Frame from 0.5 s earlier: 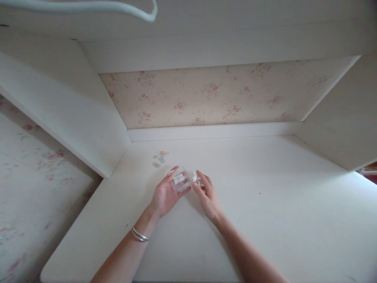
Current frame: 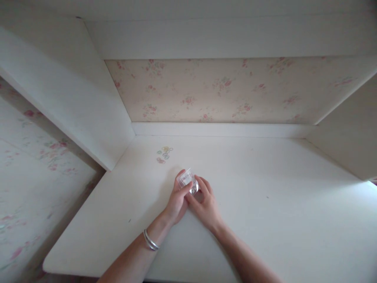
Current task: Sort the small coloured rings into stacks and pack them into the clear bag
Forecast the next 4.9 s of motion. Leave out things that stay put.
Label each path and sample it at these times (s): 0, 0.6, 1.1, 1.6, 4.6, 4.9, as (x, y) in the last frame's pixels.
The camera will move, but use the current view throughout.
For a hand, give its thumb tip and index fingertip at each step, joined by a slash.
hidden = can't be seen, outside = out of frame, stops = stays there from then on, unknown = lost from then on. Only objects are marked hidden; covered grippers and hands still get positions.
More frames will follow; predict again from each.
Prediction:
small clear plastic bag: (188, 181) (187, 183) (191, 182) (199, 178) hidden (271, 166)
left hand: (191, 183)/(186, 171) (186, 182)/(182, 171) (188, 181)/(192, 173) (197, 189)/(200, 191) (195, 190)/(199, 196) (195, 192)/(198, 195)
right hand: (189, 193)/(194, 176) (194, 190)/(193, 179) (202, 184)/(201, 178) (209, 180)/(204, 173) unknown

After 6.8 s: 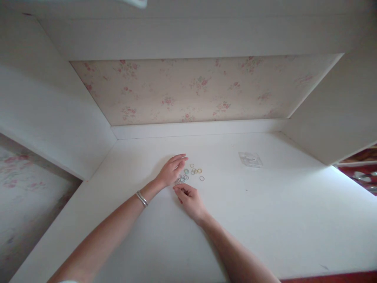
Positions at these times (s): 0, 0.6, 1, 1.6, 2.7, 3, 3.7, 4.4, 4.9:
small pink ring: hidden hidden hidden (178, 178) (177, 177) (178, 178) (175, 199) stops
left hand: (184, 163)/(189, 160) (179, 182)/(184, 180) (178, 183)/(185, 181) (176, 182)/(179, 178) (176, 182)/(179, 177) (177, 182)/(178, 183) (174, 198)/(175, 200) (165, 184)/(168, 186) (165, 185)/(168, 186)
right hand: (176, 188)/(173, 191) (203, 174)/(200, 172) (193, 179)/(190, 174) (196, 176)/(194, 174) (190, 179)/(189, 176) (184, 183)/(181, 175) (187, 181)/(186, 179) (177, 199)/(176, 201) (174, 201)/(172, 203)

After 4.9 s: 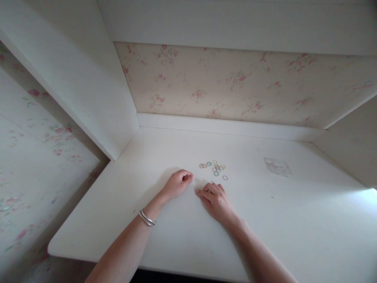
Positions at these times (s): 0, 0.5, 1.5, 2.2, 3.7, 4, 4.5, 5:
left hand: (193, 177)/(194, 179) (195, 176)/(196, 177) (201, 180)/(202, 181) (198, 193)/(200, 193) (190, 187)/(195, 181) (187, 185)/(193, 179) (188, 185)/(193, 180) (190, 180)/(195, 179)
right hand: (201, 194)/(197, 195) (219, 178)/(214, 179) (222, 176)/(216, 177) (219, 175)/(215, 175) (206, 193)/(200, 191) (204, 195)/(198, 192) (205, 195)/(198, 191) (217, 183)/(212, 182)

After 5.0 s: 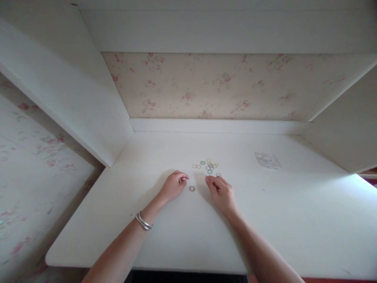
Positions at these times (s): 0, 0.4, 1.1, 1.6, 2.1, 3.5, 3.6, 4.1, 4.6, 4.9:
small orange ring: (194, 166) (194, 166) (193, 189) (193, 188) hidden hidden hidden hidden hidden hidden
small pink ring: (199, 166) (199, 166) (199, 166) (199, 166) (198, 167) (193, 188) hidden hidden hidden hidden
small blue ring: hidden hidden hidden hidden hidden (209, 172) (209, 172) (209, 174) (210, 177) (200, 187)
left hand: (184, 180)/(189, 178) (195, 168)/(195, 169) (192, 190)/(194, 191) (192, 190)/(195, 191) (187, 183)/(188, 184) stops
right hand: (209, 181)/(205, 180) (214, 177)/(210, 176) (212, 176)/(208, 176) (211, 177)/(207, 177) (199, 175)/(199, 169) (198, 188)/(195, 188) (203, 183)/(201, 183) (212, 177)/(210, 177) (211, 180)/(209, 180) (203, 190)/(200, 189)

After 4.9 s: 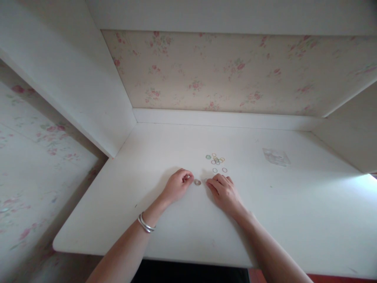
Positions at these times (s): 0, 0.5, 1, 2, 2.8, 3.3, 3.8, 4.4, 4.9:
small blue ring: (215, 171) (215, 171) (215, 171) (206, 183) hidden hidden hidden hidden hidden
left hand: (193, 177)/(194, 179) (193, 177)/(194, 178) (215, 175)/(215, 176) (209, 182)/(210, 187) (191, 168)/(190, 169) (190, 173)/(191, 175) stops
right hand: (209, 184)/(206, 184) (213, 181)/(210, 182) (234, 168)/(229, 168) (232, 168)/(227, 168) (227, 171)/(223, 166) (220, 169)/(218, 168) (216, 172)/(214, 171) (211, 182)/(207, 183) (210, 183)/(206, 184)

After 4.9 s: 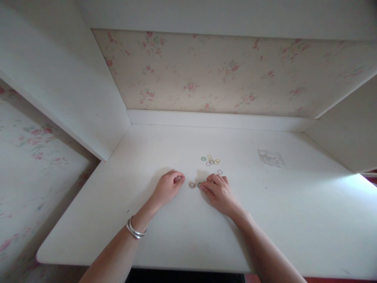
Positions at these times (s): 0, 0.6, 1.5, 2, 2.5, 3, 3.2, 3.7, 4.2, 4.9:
small green ring: (204, 159) (204, 159) (204, 159) (204, 159) (204, 159) (203, 159) (200, 163) (198, 164) (198, 167) (204, 185)
left hand: (184, 178)/(185, 179) (184, 178)/(185, 180) (185, 179)/(186, 180) (185, 179)/(186, 181) (198, 167)/(200, 167) (204, 162)/(205, 162) (202, 166)/(202, 168) (199, 167)/(201, 164) (199, 168)/(201, 169) (211, 187)/(210, 190)
right hand: (204, 186)/(201, 187) (214, 171)/(212, 167) (205, 185)/(202, 185) (205, 186)/(201, 186) (226, 170)/(221, 170) stops

